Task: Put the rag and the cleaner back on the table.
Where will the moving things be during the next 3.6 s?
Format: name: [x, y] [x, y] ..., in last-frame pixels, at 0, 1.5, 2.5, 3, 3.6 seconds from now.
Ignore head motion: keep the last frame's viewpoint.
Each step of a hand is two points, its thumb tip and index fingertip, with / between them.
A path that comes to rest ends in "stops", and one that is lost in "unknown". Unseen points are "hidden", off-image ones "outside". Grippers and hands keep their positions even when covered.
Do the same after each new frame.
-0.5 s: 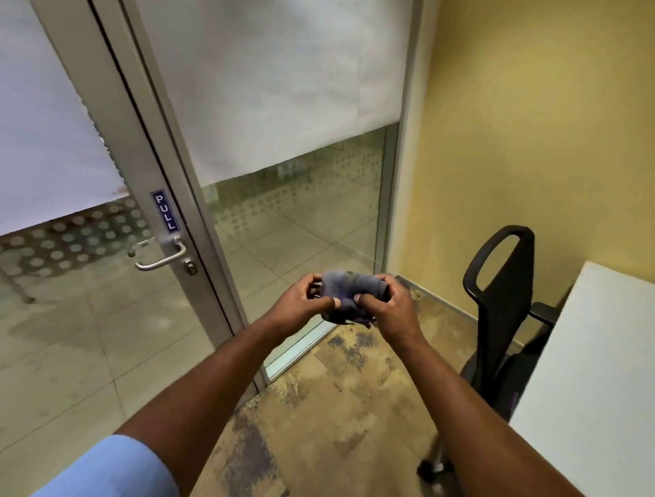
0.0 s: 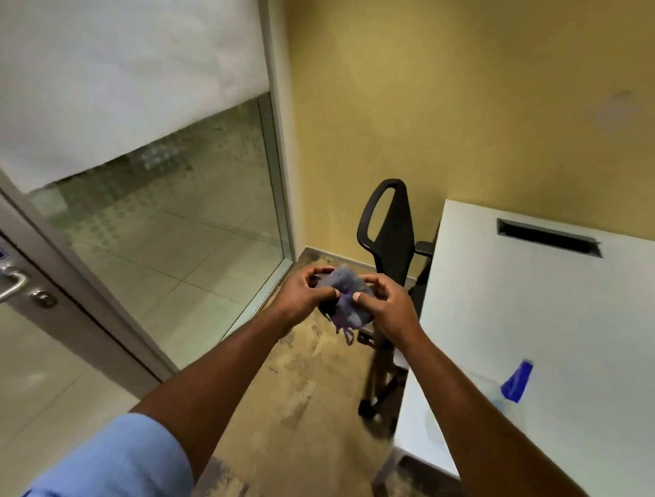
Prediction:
folded grey rag: [344, 297] [456, 388] [469, 393] [473, 395] [466, 394]
spray bottle with blue trigger and blue cleaner: [496, 402] [499, 405] [534, 421] stops
left hand: [336, 294]/[336, 272] [447, 384]/[446, 366] [460, 389]/[458, 372] [463, 399]/[472, 375] [461, 405]/[461, 374]
right hand: [358, 295]/[361, 283] [482, 403]/[524, 408] [472, 408]/[487, 402] [467, 401]/[479, 394] [455, 406]/[474, 393]

